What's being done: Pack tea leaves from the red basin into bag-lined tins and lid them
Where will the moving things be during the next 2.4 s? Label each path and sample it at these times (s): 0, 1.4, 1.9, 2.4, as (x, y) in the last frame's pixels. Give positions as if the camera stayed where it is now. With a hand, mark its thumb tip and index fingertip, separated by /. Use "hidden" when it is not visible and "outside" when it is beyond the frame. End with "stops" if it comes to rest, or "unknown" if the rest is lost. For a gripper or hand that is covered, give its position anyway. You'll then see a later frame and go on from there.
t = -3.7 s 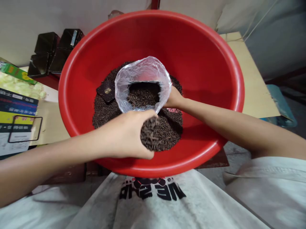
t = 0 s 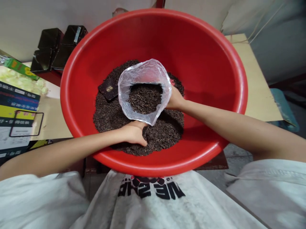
clear plastic liner bag: (144, 88) (144, 99) (143, 95) (143, 94)

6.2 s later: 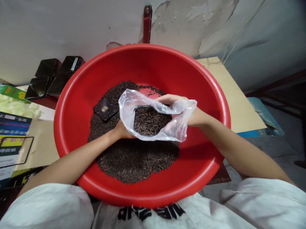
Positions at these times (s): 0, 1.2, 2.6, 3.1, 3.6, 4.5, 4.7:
red rectangular tea tin: (151, 124) (147, 121) (146, 122) (145, 121) (144, 122) stops
clear plastic liner bag: (153, 116) (144, 105) (146, 104) (145, 102) (143, 101) (144, 105) (142, 108)
left hand: (146, 135)/(142, 114) (141, 113)/(135, 98) (144, 117)/(144, 92) unknown
right hand: (166, 132)/(152, 106) (147, 117)/(149, 108) (141, 103)/(145, 97) (144, 116)/(143, 93) (141, 108)/(140, 96) (146, 101)/(145, 108) (145, 105)/(144, 108)

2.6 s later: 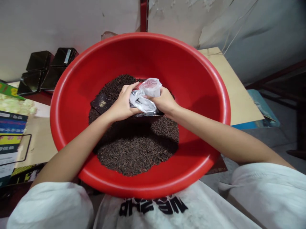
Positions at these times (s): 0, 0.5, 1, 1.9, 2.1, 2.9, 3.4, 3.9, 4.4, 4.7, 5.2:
red rectangular tea tin: (145, 116) (144, 114) (143, 115) (142, 117) (142, 117) (142, 119) (140, 118) (143, 118) (141, 117) (142, 115) (141, 107)
clear plastic liner bag: (145, 97) (144, 95) (141, 94) (143, 98) (141, 101) (140, 104) (137, 105) (142, 105) (140, 106) (140, 105) (138, 95)
right hand: (140, 96)/(144, 90) (142, 109)/(142, 86) (140, 101)/(139, 89) (144, 94)/(144, 101) (143, 97)/(142, 101) (143, 96)/(141, 96) (143, 97)/(141, 98) (141, 96)/(140, 98) (134, 123)/(134, 97) (140, 121)/(134, 95) (139, 113)/(132, 92)

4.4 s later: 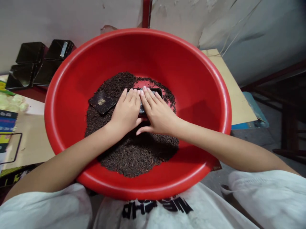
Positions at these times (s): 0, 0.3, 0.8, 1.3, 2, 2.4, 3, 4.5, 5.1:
red rectangular tea tin: (142, 116) (143, 115) (142, 106) (143, 109) (143, 110) (145, 110) (144, 112) (145, 114) (145, 114)
clear plastic liner bag: (142, 106) (142, 104) (140, 94) (141, 95) (139, 95) (143, 95) (141, 96) hidden hidden
black lid with gold emblem: (101, 101) (101, 101) (101, 101) (101, 101) (104, 105) (108, 105) (96, 79) (144, 97) (143, 95)
left hand: (141, 117)/(143, 94) (142, 116)/(144, 92) (143, 108)/(141, 96) (144, 111)/(142, 90) (104, 93)/(100, 89) (105, 100)/(95, 100) (85, 71)/(80, 72) (128, 81)/(134, 86) (134, 79)/(133, 81)
right hand: (136, 123)/(136, 96) (141, 121)/(136, 94) (140, 113)/(133, 91) (144, 114)/(140, 88) (141, 85)/(141, 76) (145, 91)/(144, 81) (144, 87)/(142, 92) (147, 74)/(142, 88) (148, 80)/(148, 84)

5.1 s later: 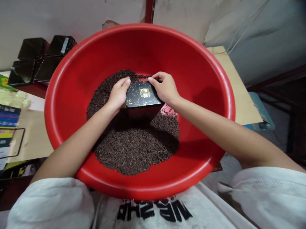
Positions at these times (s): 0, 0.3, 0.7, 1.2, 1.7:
red rectangular tea tin: (144, 112) (144, 112) (149, 116) (195, 132) outside
black lid with gold emblem: (144, 94) (146, 96) (149, 100) (211, 113) outside
left hand: (134, 77)/(134, 78) (151, 114)/(146, 81) (145, 117)/(148, 83) (172, 132)/(216, 118) (147, 151)/(150, 143)
right hand: (149, 78)/(149, 82) (142, 79)/(143, 83) (149, 122)/(146, 82) (190, 132)/(247, 84) outside

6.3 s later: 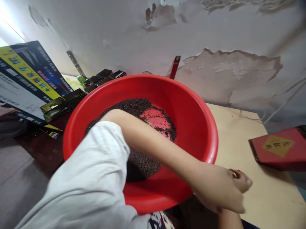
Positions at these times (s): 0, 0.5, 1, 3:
red rectangular tea tin: (56, 113) (56, 113) (58, 117) (141, 112)
left hand: (210, 190)/(208, 193) (106, 167)/(114, 165) (63, 123)/(55, 119) (132, 112)/(134, 111)

